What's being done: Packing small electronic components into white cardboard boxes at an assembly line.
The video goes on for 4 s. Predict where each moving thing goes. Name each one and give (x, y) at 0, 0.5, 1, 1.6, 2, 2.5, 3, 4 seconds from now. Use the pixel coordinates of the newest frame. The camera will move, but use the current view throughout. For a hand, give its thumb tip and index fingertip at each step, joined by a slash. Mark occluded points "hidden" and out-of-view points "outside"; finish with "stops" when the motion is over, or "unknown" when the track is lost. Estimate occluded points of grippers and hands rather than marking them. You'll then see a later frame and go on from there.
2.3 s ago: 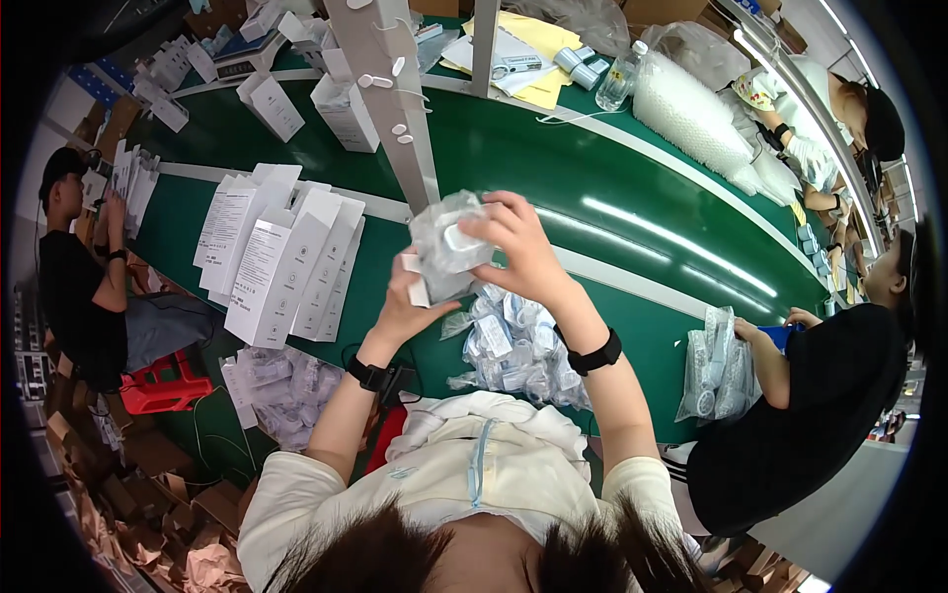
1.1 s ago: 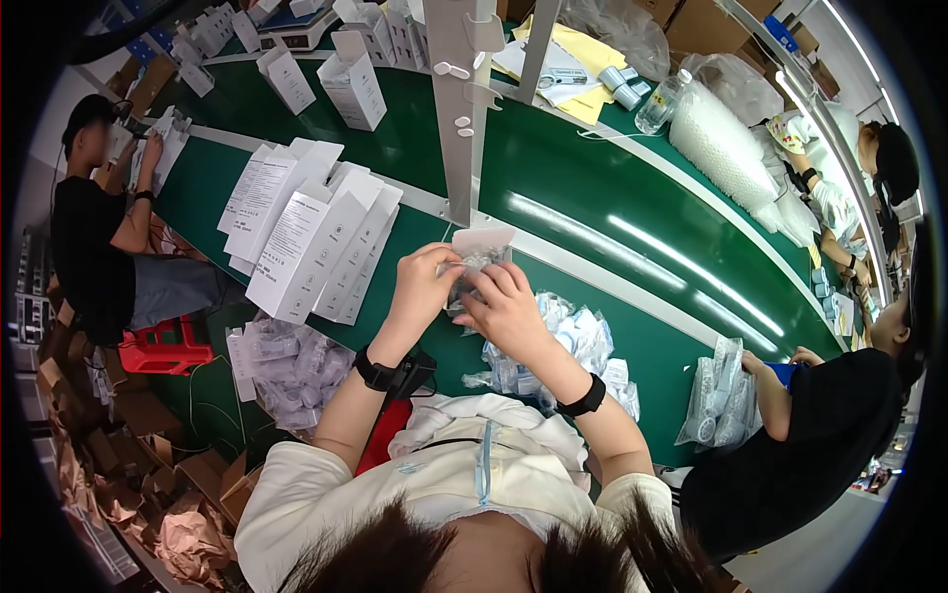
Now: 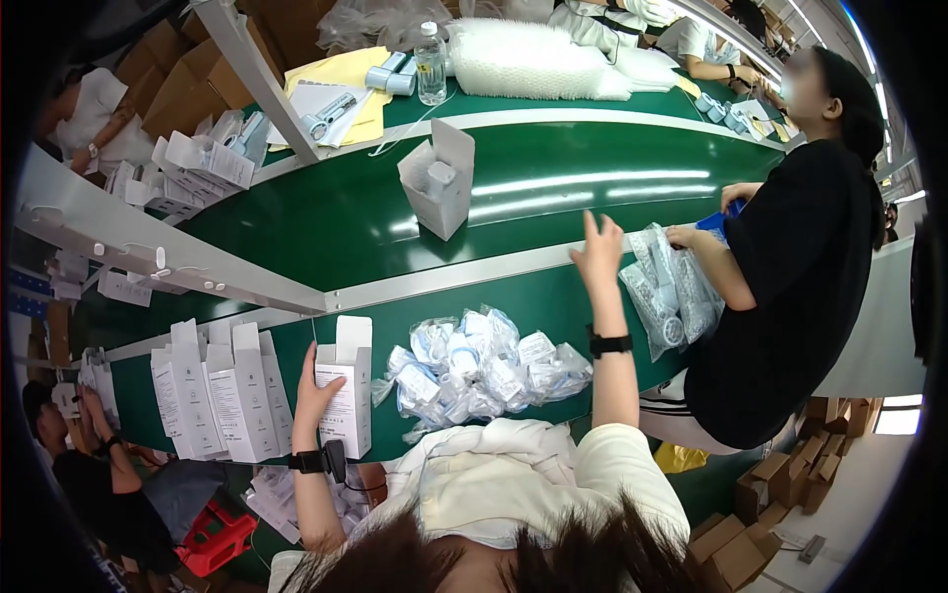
white cardboard box: (344, 388) (343, 333) (342, 311) (325, 358) (326, 360) (313, 360) (405, 253) (266, 233)
white cardboard box: hidden hidden (241, 402) (241, 402) (241, 402) (241, 402) (282, 402) (348, 407)
bubble-wrapped device: (650, 307) (624, 291) (351, 278) (332, 361) (329, 361) (320, 364) (404, 256) hidden
small bagged accessory: hidden hidden hidden (413, 356) (272, 428) (278, 388) (378, 263) (269, 230)
left hand: (343, 383)/(306, 346) (352, 357)/(315, 309) (386, 342)/(340, 331) (342, 376)/(315, 359) (327, 361)/(315, 359) (306, 362)/(287, 351) (313, 423)/(265, 388) (338, 384)/(328, 374)
right hand: (571, 253)/(589, 212) (622, 288)/(636, 254) (364, 267)/(381, 233) (447, 343)/(434, 323) (386, 355)/(372, 345) (357, 391)/(327, 368) (407, 253)/(443, 195) (644, 276)/(661, 259)

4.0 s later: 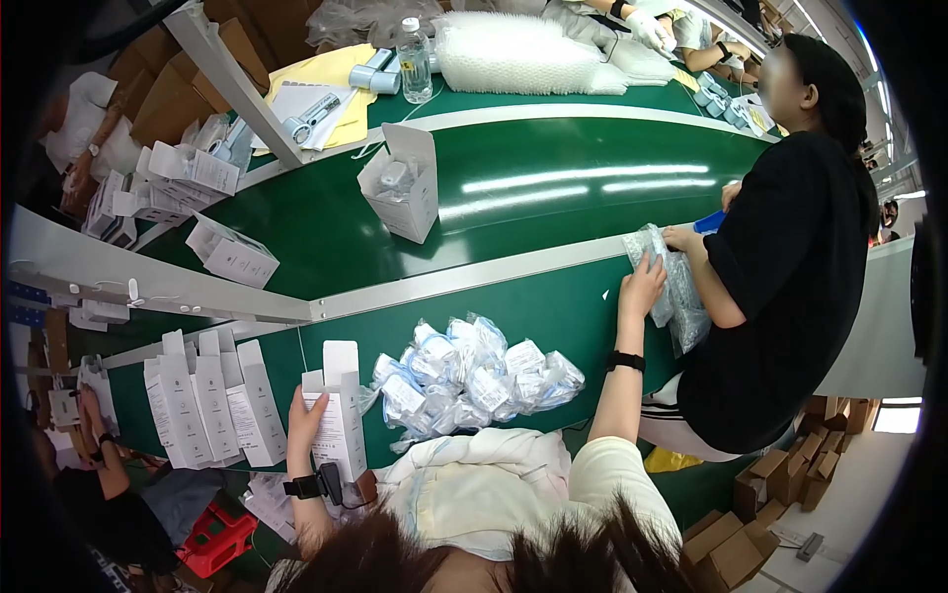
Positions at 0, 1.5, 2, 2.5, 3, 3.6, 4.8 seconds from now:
white cardboard box: (335, 415) (301, 349) (277, 387) (260, 398) (266, 374) (201, 269) (201, 269)
white cardboard box: (258, 412) (258, 412) (258, 412) (258, 412) (256, 410) (331, 411) (318, 355)
bubble-wrapped device: (650, 274) (296, 368) (296, 379) (284, 390) (292, 364) hidden hidden
bubble-wrapped device: hidden (648, 291) (648, 291) (648, 291) (648, 291) (648, 291) (310, 318)
small bagged accessory: hidden hidden (403, 369) (241, 416) (267, 375) (210, 269) (210, 269)
left hand: (323, 393)/(314, 382) (364, 357)/(314, 349) (328, 368)/(307, 357) (312, 353)/(303, 351) (274, 413)/(240, 388) (323, 406)/(289, 378) (347, 369)/(295, 362)
right hand: (638, 276)/(656, 259) (357, 343)/(339, 319) (445, 345)/(437, 324) (336, 384)/(320, 373) (329, 366)/(323, 281) (521, 196)/(558, 163) (326, 331)/(376, 275)

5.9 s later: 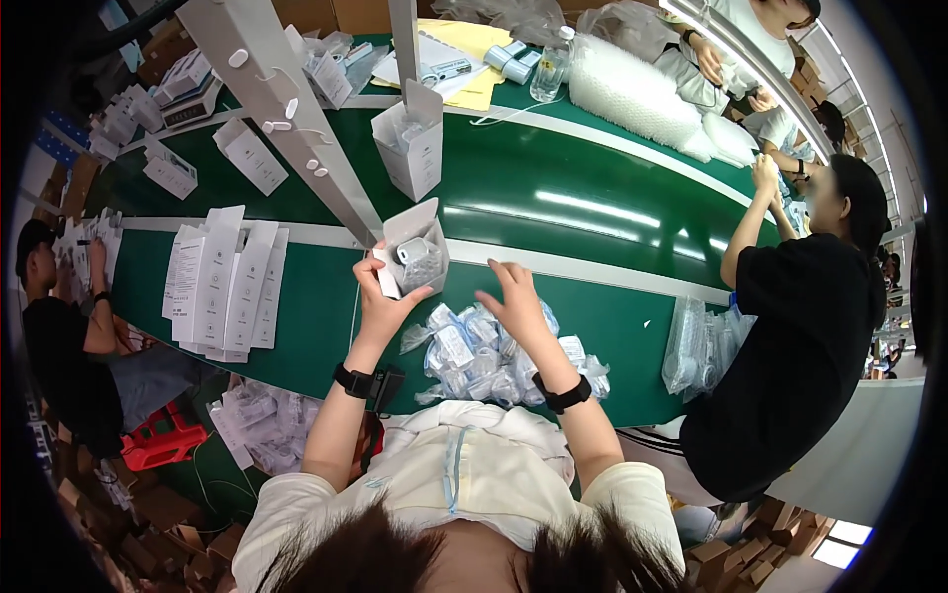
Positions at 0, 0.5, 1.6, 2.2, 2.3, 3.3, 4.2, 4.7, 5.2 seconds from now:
white cardboard box: (413, 255) (400, 258) (531, 137) (337, 161) stops
white cardboard box: hidden (250, 288) (291, 305) (366, 333) (366, 333) (396, 262) (419, 232) (408, 257) (408, 252)
bubble-wrapped device: (416, 261) (408, 259) (520, 165) hidden hidden hidden hidden hidden hidden
bubble-wrapped device: (684, 344) (684, 344) (684, 344) (687, 336) (683, 336) (424, 240) (406, 269) (396, 281) (389, 274)
small bagged accessory: hidden (493, 323) (521, 168) (478, 147) (478, 147) (478, 147) (478, 147) hidden hidden
small bagged accessory: hidden hidden hidden hidden hidden hidden hidden (501, 312) (407, 254)
left hand: (428, 287)/(381, 260) (402, 270)/(389, 263) (291, 353)/(260, 300) (364, 333)/(344, 289) (367, 332)/(349, 288) (415, 312)/(369, 283) (433, 284)/(381, 253) (407, 288)/(387, 262) (385, 265)/(376, 261)
right hand: (481, 297)/(490, 264) (492, 327)/(488, 301) (483, 186)/(540, 141) (673, 331)/(693, 317) (673, 340)/(693, 326) (440, 240)/(493, 211) (438, 270)/(433, 237) (497, 321)/(492, 300) (409, 294)/(403, 281)

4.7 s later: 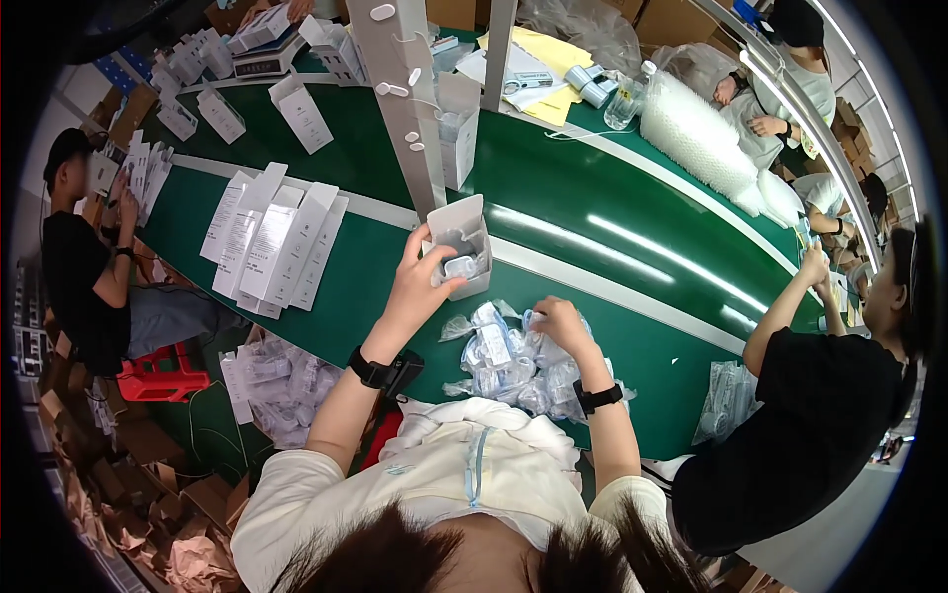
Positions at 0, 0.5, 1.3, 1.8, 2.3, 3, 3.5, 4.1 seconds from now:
white cardboard box: (459, 249) (460, 245) (584, 191) (574, 184) stops
white cardboard box: (315, 255) (315, 255) (365, 296) (397, 325) (405, 322) (508, 259) (500, 242) (506, 260)
bubble-wrapped device: (459, 267) (455, 258) (636, 193) hidden hidden hidden hidden hidden
bubble-wrapped device: hidden hidden (727, 385) (720, 402) (697, 385) (607, 229) (588, 228) (540, 270)
small bagged accessory: (535, 322) (457, 246) (582, 191) (576, 180) stops
left hand: (460, 277)/(446, 249) (443, 251)/(435, 246) (364, 334)/(329, 282) (394, 325)/(380, 284) (408, 325)/(387, 272) (513, 285)/(491, 245) (517, 291)/(484, 255) (504, 306)/(480, 261)
right hand: (534, 328)/(533, 307) (463, 283)/(461, 270) (571, 210)/(632, 185) (706, 377)/(718, 373) (694, 371)/(710, 370) (598, 234)/(645, 226) (570, 241)/(589, 214) (527, 298)/(525, 266)

